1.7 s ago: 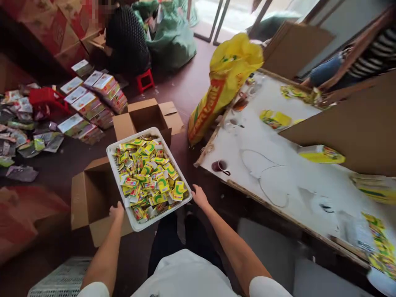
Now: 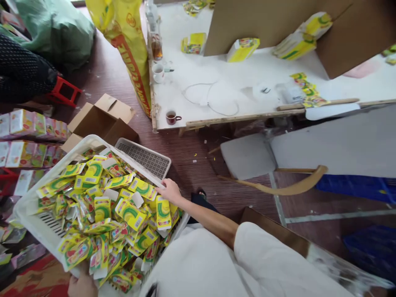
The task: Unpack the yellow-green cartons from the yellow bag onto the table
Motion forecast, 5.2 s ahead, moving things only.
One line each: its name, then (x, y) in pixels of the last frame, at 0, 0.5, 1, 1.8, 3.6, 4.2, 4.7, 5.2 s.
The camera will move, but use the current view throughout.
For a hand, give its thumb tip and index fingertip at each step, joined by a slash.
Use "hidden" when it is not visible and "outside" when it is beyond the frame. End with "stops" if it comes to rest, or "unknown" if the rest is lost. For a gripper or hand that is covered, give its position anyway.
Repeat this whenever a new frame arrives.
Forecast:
white crate of yellow-green cartons: (102, 216) (179, 239) (233, 235) (209, 195) (191, 196) (217, 194) hidden hidden
empty white plastic crate: (144, 160) (144, 160) (144, 160) (144, 160) (132, 189) (163, 229) (210, 209) (197, 196)
left hand: (90, 259)/(89, 268) (145, 265)/(140, 271) (186, 230)/(183, 233) (180, 193)/(178, 195) (110, 187)/(108, 186) (168, 272)/(169, 267) (207, 261)/(212, 260) (190, 252)/(190, 246)
right hand: (157, 190)/(162, 189) (230, 218)/(234, 220) (272, 237)/(271, 239) (230, 209)/(232, 212) (194, 222)/(195, 223) (211, 219)/(199, 224) unknown

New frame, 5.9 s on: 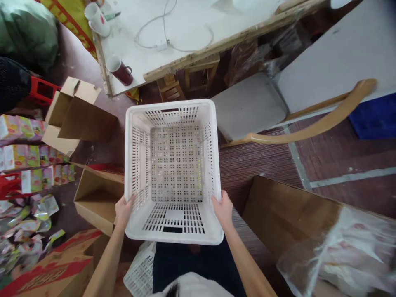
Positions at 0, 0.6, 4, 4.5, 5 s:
empty white plastic crate: (173, 169) (186, 166) (136, 141) stops
left hand: (134, 194)/(132, 194) (146, 186)/(145, 186) unknown
right hand: (212, 195)/(214, 192) (217, 201)/(221, 198) unknown

